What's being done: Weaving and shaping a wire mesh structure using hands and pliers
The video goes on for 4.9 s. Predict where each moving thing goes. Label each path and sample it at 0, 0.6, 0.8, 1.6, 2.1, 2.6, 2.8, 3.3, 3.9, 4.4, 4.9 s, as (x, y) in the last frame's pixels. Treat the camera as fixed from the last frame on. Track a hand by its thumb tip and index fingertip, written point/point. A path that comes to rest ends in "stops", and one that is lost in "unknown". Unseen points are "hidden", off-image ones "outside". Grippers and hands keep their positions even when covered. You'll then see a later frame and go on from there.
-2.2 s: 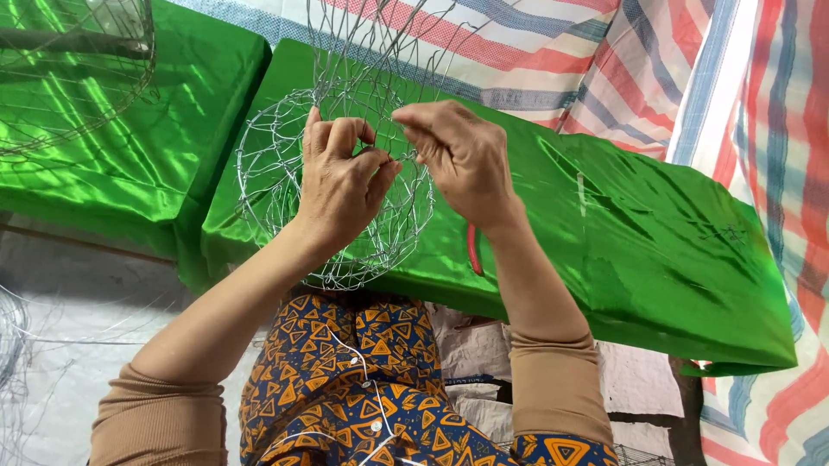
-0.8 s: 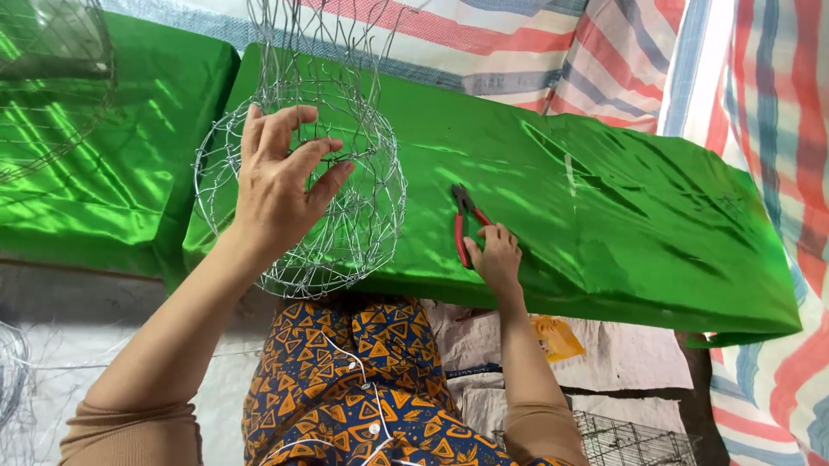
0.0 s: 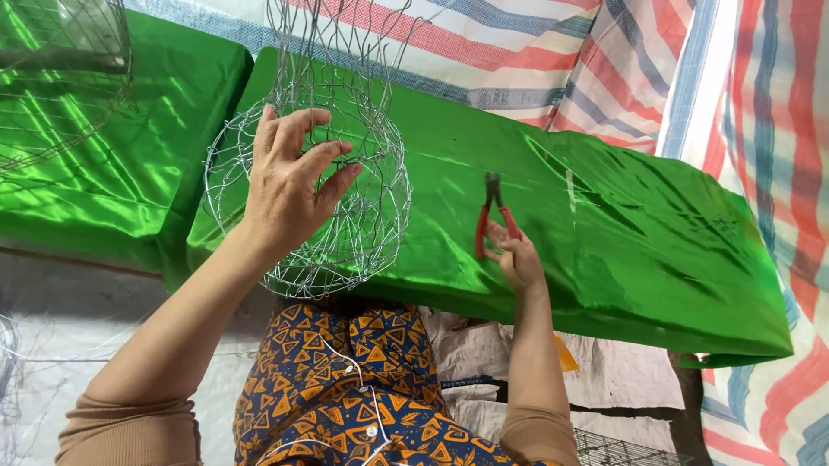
red-handled pliers: (496, 214) (500, 159) (484, 147) (443, 191) (449, 197) (427, 201) (435, 192) (430, 182) (417, 174) (425, 176) (436, 180)
left hand: (359, 160)/(349, 149) (358, 163)/(348, 150) (358, 164)/(348, 151) (364, 156)/(354, 145) (369, 154)/(358, 144) (388, 169)/(359, 156) (374, 167)/(359, 144) (371, 165)/(359, 144) (375, 163)/(366, 150) (374, 164)/(366, 155) (375, 166)/(366, 164)
right hand: (499, 246)/(498, 227) (501, 227)/(506, 194) (485, 220)/(486, 187) (443, 226)/(435, 224) (452, 219)/(456, 216) (430, 224)/(436, 218) (438, 216)/(431, 213) (430, 214)/(438, 198) (433, 215)/(432, 185) (445, 210)/(434, 164) (455, 212)/(451, 211)

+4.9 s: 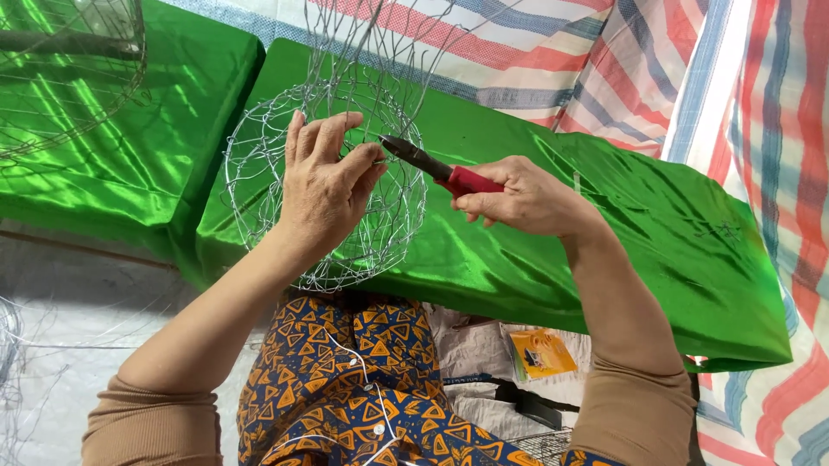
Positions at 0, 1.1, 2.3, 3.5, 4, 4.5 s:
round woven wire mesh basket: (326, 181) (325, 182) (327, 179) (331, 178) (317, 173) (311, 173)
red-handled pliers: (447, 175) (466, 146) (539, 176) (506, 227) stops
left hand: (384, 159)/(376, 157) (389, 173)/(381, 171) (387, 169)/(375, 154) (347, 155)/(359, 144) (307, 152)/(298, 135) (290, 154)/(275, 109)
right hand: (464, 207)/(459, 206) (523, 145)/(506, 140) (566, 203)/(533, 165) (421, 185)/(423, 167) (358, 173)/(362, 152) (343, 170)/(359, 149)

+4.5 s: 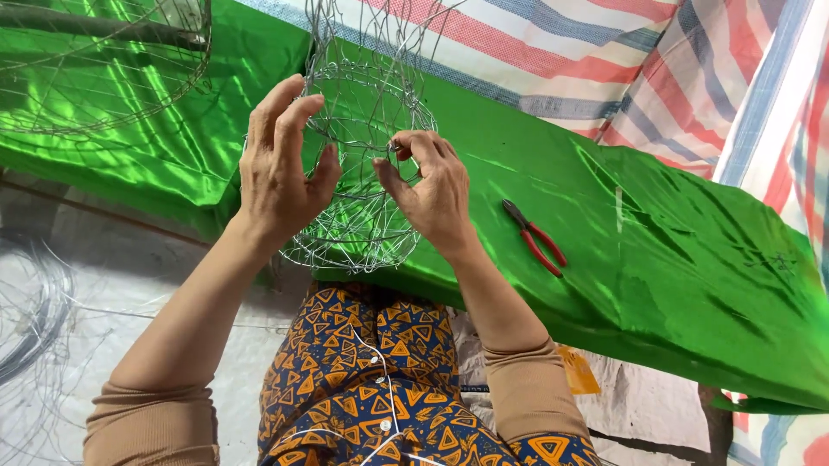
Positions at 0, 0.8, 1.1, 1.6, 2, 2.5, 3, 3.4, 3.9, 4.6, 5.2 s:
left hand: (325, 144)/(314, 99) (342, 145)/(336, 120) (336, 148)/(334, 99) (362, 161)/(356, 147) (367, 151)/(348, 152) (360, 131)/(340, 103) (364, 150)/(337, 148) (343, 147)/(344, 133) (364, 135)/(375, 131) (354, 141)/(351, 144) (358, 147)/(351, 132)
right hand: (374, 164)/(392, 144) (366, 175)/(383, 137) (369, 178)/(385, 144) (363, 176)/(383, 148) (366, 174)/(382, 161) (371, 180)/(385, 139) (370, 186)/(374, 142) (368, 188)/(373, 147) (377, 188)/(377, 154) (369, 170)/(379, 170) (377, 173)/(378, 139)

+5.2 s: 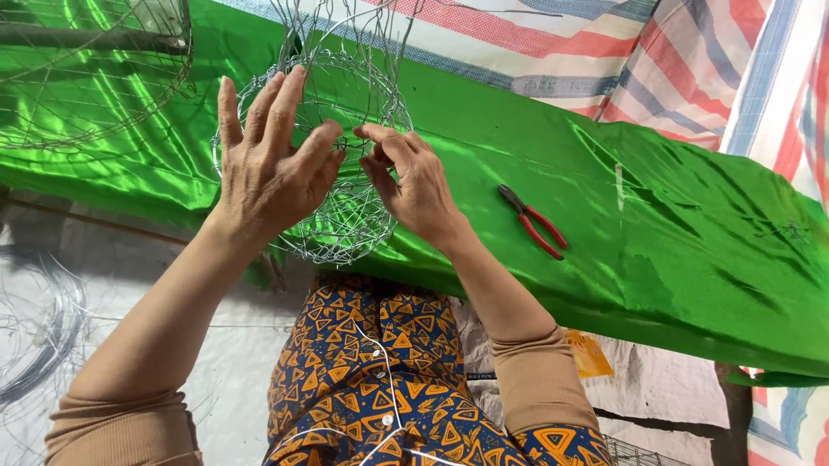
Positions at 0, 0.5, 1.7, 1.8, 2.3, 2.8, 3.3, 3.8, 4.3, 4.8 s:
round woven wire mesh basket: (317, 155) (317, 155) (314, 165) (314, 165) (315, 167) (325, 174) (320, 178) stops
left hand: (339, 139)/(330, 125) (336, 125)/(328, 92) outside outside outside/(269, 1) outside outside/(279, 5) outside/(288, 9) outside outside
right hand: (360, 165)/(357, 129) (350, 167)/(350, 149) (333, 165)/(344, 163) (334, 164)/(345, 163) (325, 163)/(340, 161) (279, 129)/(299, 108) (284, 137)/(281, 137) (284, 144)/(287, 143) (280, 151)/(282, 148) (269, 159)/(276, 158)

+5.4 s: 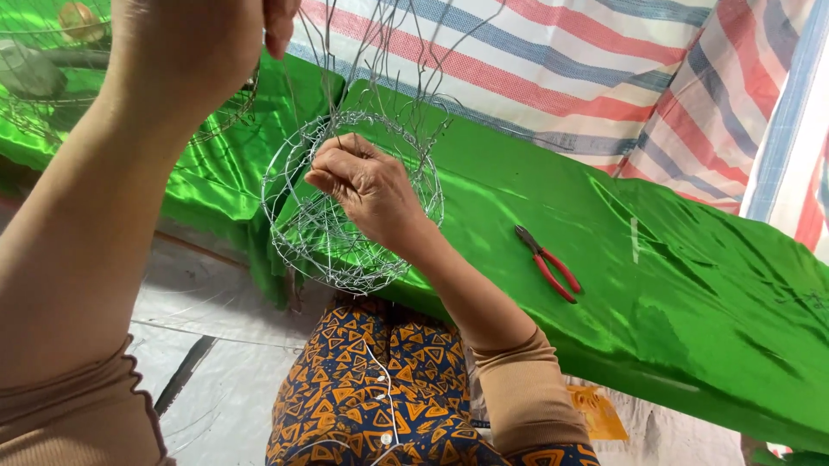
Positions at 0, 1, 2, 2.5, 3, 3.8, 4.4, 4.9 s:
right hand: (309, 177)/(316, 177) (357, 213)/(409, 166) (359, 213)/(367, 202) (355, 215)/(359, 203) (359, 215)/(360, 199) (341, 221)/(355, 220) (361, 210)/(359, 191) (380, 219)/(378, 204)

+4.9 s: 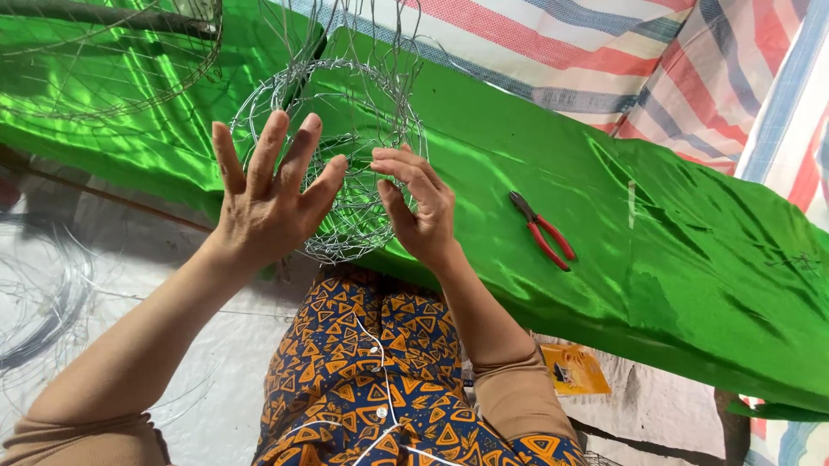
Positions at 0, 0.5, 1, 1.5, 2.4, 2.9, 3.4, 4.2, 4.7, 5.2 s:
round woven wire mesh basket: (329, 158) (337, 163) (337, 163) (337, 163) (319, 188) (308, 187) (306, 161) (294, 173) (313, 153) (321, 150)
left hand: (338, 158)/(340, 150) (316, 224)/(293, 195) (293, 283)/(252, 250) (292, 306)/(256, 271) (298, 262)/(253, 238) (288, 265)/(256, 237) (290, 248)/(273, 216) (281, 257)/(248, 226) (302, 244)/(287, 215) (293, 246)/(295, 224)
right hand: (376, 183)/(375, 167) (419, 224)/(420, 210) (498, 319)/(496, 310) (493, 317)/(488, 312) (469, 267)/(466, 259) (465, 265)/(461, 255) (442, 240)/(444, 223) (398, 180)/(399, 157) (402, 146)/(405, 129) (417, 173)/(419, 156)

